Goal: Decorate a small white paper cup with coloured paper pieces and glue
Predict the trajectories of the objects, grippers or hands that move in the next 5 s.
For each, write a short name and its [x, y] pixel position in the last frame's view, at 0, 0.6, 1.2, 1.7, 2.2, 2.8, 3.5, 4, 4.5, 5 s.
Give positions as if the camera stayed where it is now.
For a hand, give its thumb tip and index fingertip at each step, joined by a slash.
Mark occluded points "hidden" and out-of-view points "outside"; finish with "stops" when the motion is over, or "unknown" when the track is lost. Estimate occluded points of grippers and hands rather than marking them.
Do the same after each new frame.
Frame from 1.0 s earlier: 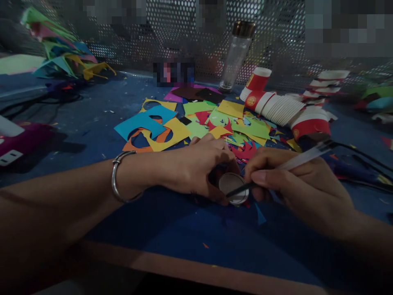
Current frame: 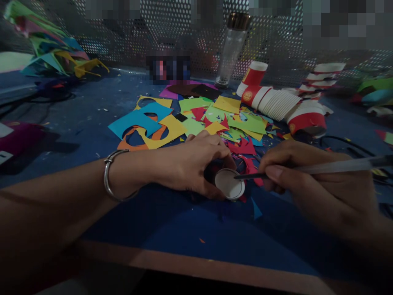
clear pen with black tip: [307, 170] [301, 175] [297, 177] [296, 177] [301, 176] [308, 168] [298, 165] [291, 168] [293, 169] [290, 171]
right hand: [269, 165]/[264, 181] [264, 167]/[259, 181] [255, 171]/[251, 184] [256, 173]/[254, 187] [259, 174]/[261, 193] [267, 167]/[267, 186] [262, 160]/[259, 177] [254, 164]/[252, 180] [258, 163]/[255, 179] [256, 168]/[255, 184]

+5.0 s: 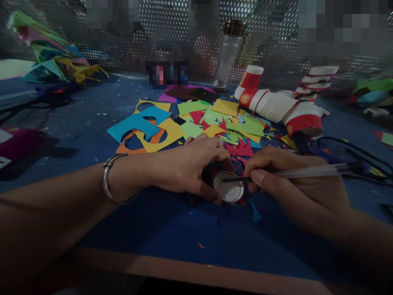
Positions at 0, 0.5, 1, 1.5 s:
clear pen with black tip: [286, 174] [295, 179] [301, 179] [292, 175]
right hand: [253, 170]/[252, 187] [258, 174]/[256, 191] [259, 175]/[260, 193] [255, 171]/[254, 187]

